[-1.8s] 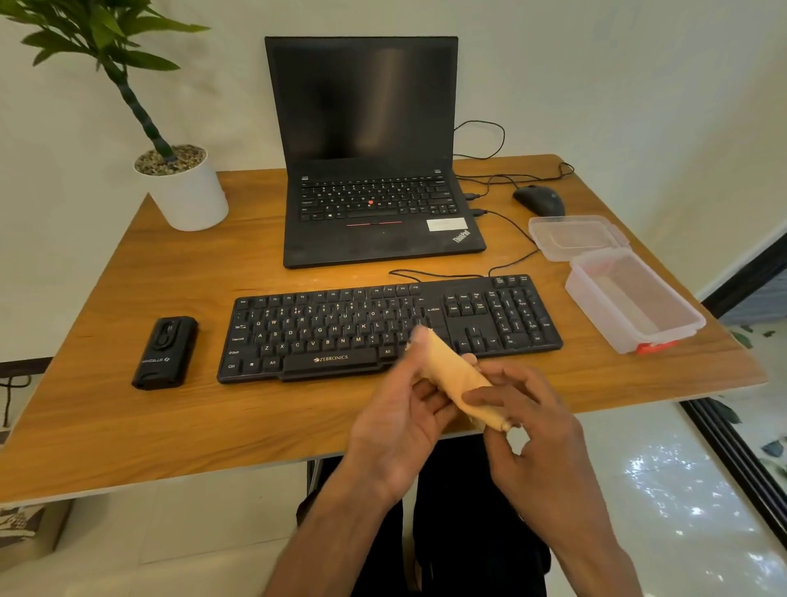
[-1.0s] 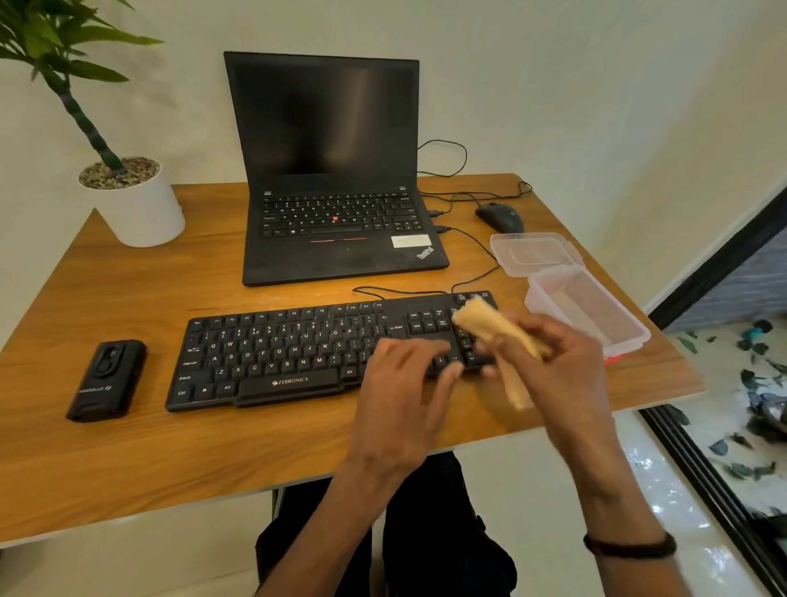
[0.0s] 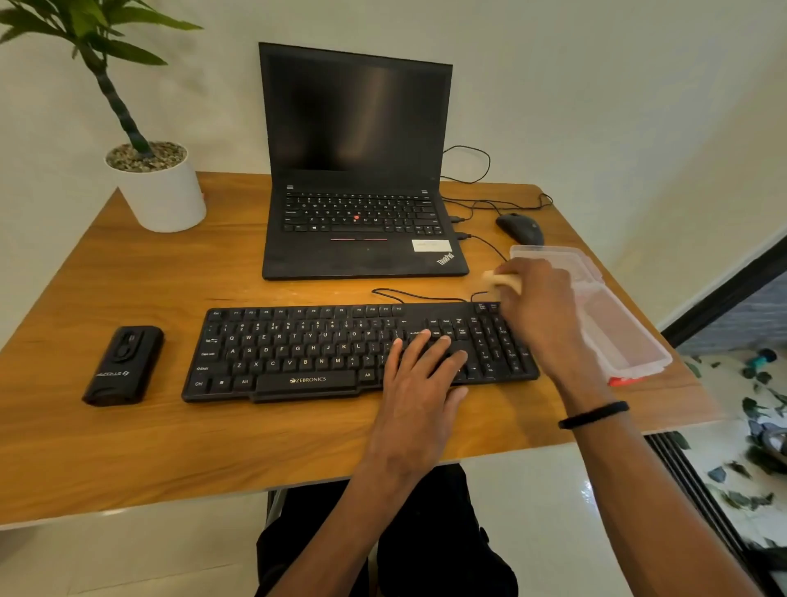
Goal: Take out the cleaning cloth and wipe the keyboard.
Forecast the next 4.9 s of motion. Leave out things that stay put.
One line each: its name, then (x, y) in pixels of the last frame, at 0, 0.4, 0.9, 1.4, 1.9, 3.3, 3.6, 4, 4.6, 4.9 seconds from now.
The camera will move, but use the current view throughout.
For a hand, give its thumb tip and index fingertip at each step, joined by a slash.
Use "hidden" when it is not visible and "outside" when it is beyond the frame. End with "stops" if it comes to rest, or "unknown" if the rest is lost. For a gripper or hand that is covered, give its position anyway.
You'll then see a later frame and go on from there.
yellow cleaning cloth: (504, 282) (457, 303) (442, 296) (427, 289) (442, 309) (437, 315) (513, 317) (504, 317) (560, 323) (498, 317)
left hand: (466, 387)/(466, 347) (459, 391)/(463, 352) (454, 391)/(434, 351) (448, 395)/(426, 346) (442, 382)/(392, 322) (441, 385)/(407, 328) stops
right hand: (504, 287)/(499, 268) (466, 316)/(463, 301) (492, 310)/(495, 290) (438, 300)/(426, 274) (458, 324)/(454, 304) (450, 332)/(441, 300) (529, 332)/(515, 306) (521, 333)/(503, 299) (564, 336)/(555, 314) (510, 339)/(492, 302)

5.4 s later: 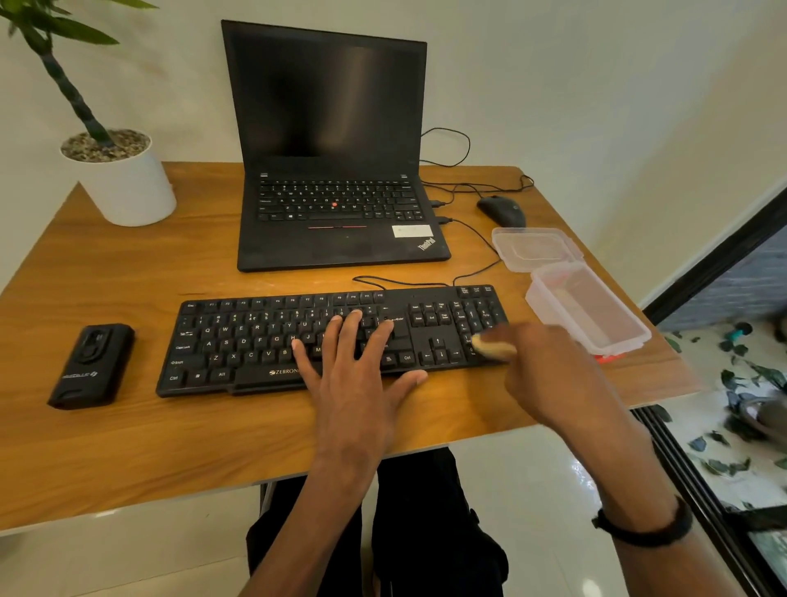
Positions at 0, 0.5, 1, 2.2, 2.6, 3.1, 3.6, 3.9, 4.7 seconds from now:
yellow cleaning cloth: (493, 348) (457, 328) (456, 318) (443, 333) (493, 347) (433, 356) (424, 339) (426, 356) (445, 326)
left hand: (426, 368)/(388, 313) (426, 367)/(387, 314) (425, 366)/(388, 313) (427, 367)/(389, 313) (425, 366)/(387, 312) (420, 368)/(389, 315) (425, 367)/(389, 312) (418, 371)/(389, 315) (402, 368)/(346, 309)
right hand: (512, 360)/(481, 327) (478, 345)/(455, 315) (471, 338)/(452, 299) (452, 344)/(433, 311) (487, 351)/(486, 328) (428, 353)/(432, 335) (421, 338)/(423, 310) (419, 352)/(421, 334) (436, 322)/(442, 304)

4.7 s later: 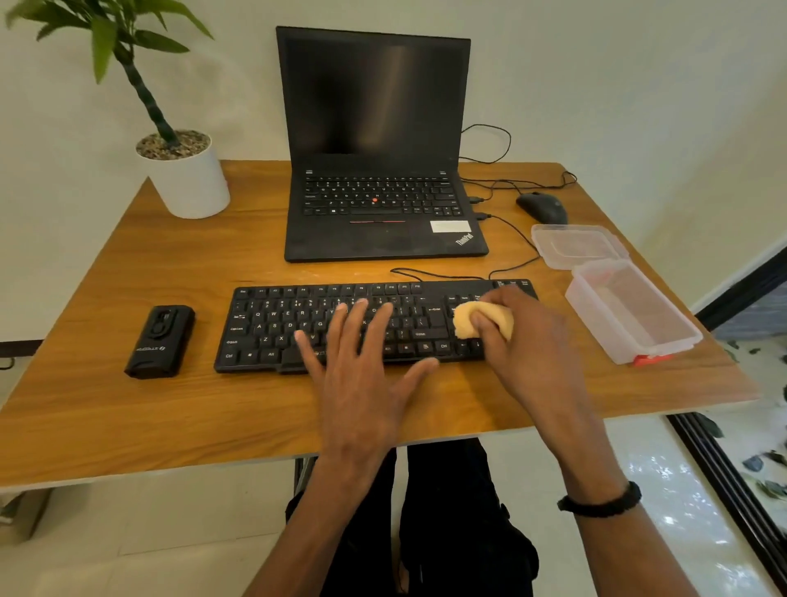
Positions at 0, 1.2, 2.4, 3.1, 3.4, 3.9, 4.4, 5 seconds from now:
yellow cleaning cloth: (482, 319) (418, 275) (392, 272) (417, 270) (373, 276) (376, 278) (360, 272) (350, 265)
left hand: (438, 357)/(386, 299) (334, 369)/(225, 283) (334, 368)/(214, 278) (334, 367)/(218, 279) (334, 366)/(220, 280) (328, 367)/(218, 283) (332, 368)/(216, 280) (328, 362)/(210, 281)
right hand: (473, 314)/(480, 297) (413, 282)/(408, 266) (382, 276)/(396, 265) (405, 273)/(420, 260) (361, 278)/(373, 272) (365, 276)/(381, 268) (346, 269)/(360, 268) (339, 266)/(351, 261)

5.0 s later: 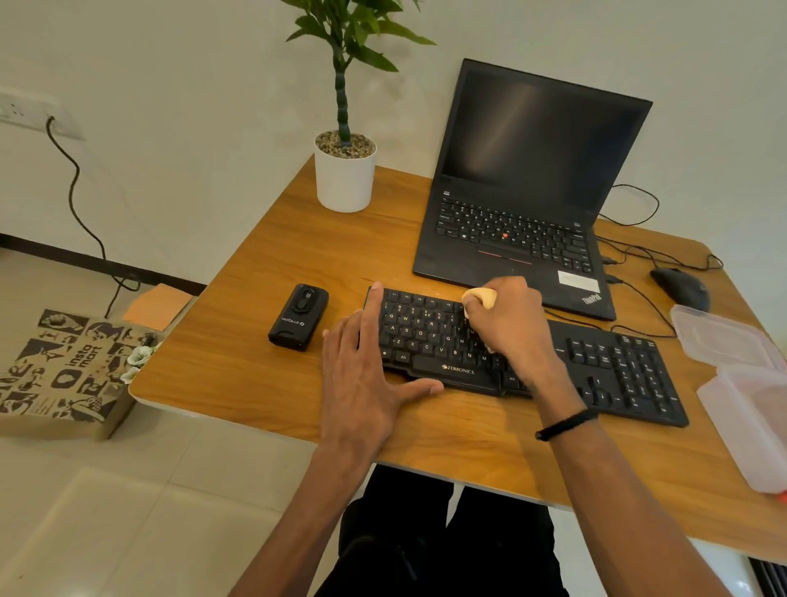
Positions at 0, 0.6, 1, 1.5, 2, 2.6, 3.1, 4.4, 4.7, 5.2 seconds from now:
yellow cleaning cloth: (481, 297) (463, 293) (448, 290) (433, 285) (415, 277) (402, 282) (386, 274) (382, 293) (411, 303) (426, 304)
left hand: (448, 387)/(368, 280) (447, 389)/(366, 281) (447, 387)/(363, 280) (445, 387)/(362, 281) (444, 388)/(363, 283) (440, 387)/(359, 283) (435, 387)/(353, 285) (436, 386)/(352, 281) (433, 383)/(347, 281) (433, 380)/(343, 281)
right hand: (471, 295)/(481, 293) (453, 289)/(465, 285) (437, 288)/(452, 283) (424, 282)/(436, 280) (409, 274)/(423, 270) (390, 280)/(404, 283) (380, 270)/(395, 271) (378, 300)/(372, 292) (412, 308)/(405, 300) (431, 308)/(426, 300)

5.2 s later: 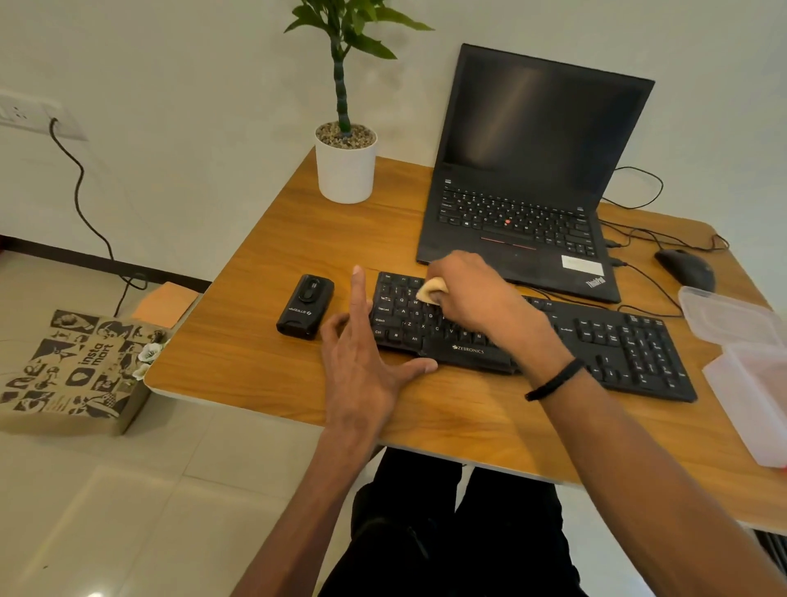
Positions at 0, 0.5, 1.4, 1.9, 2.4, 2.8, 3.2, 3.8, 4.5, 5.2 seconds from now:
yellow cleaning cloth: (432, 291) (426, 280) (504, 292) (567, 304) (584, 320) (552, 313) (548, 313) (420, 292) (416, 280) (406, 316)
left hand: (440, 364)/(349, 268) (439, 360)/(365, 282) (437, 360)/(374, 298) (439, 362)/(374, 299) (439, 361)/(375, 298) (439, 360)/(373, 298) (437, 358)/(373, 298) (435, 358)/(369, 292) (439, 361)/(348, 269) (438, 361)/(349, 269)
right hand: (436, 294)/(431, 286) (428, 283)/(421, 276) (509, 297)/(498, 287) (582, 308)/(580, 287) (584, 326)/(580, 311) (556, 321)/(549, 307) (547, 329)/(561, 310) (416, 309)/(425, 289) (415, 275)/(413, 258) (406, 317)/(392, 309)

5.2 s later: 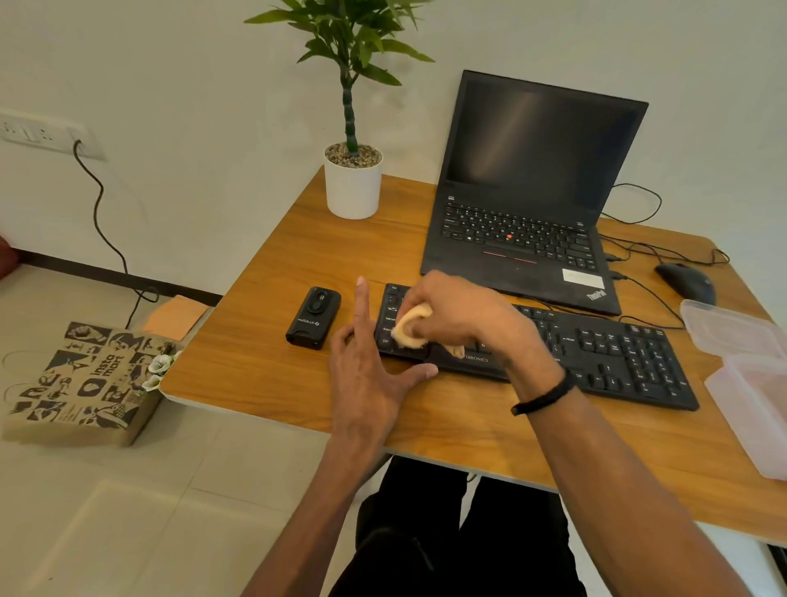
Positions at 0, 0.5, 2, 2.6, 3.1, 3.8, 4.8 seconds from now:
yellow cleaning cloth: (411, 326) (394, 329) (443, 374) (449, 372) (477, 333) (500, 344) (545, 343)
left hand: (442, 370)/(356, 282) (419, 371)/(361, 285) (446, 367)/(375, 281) (453, 375)/(385, 280) (494, 377)/(445, 309) (498, 384)/(457, 316) (499, 381)/(472, 321)
right hand: (410, 328)/(397, 320) (413, 356)/(391, 337) (467, 394)/(426, 364) (471, 395)/(436, 362) (483, 370)/(478, 342) (512, 373)/(498, 342) (561, 363)/(536, 332)

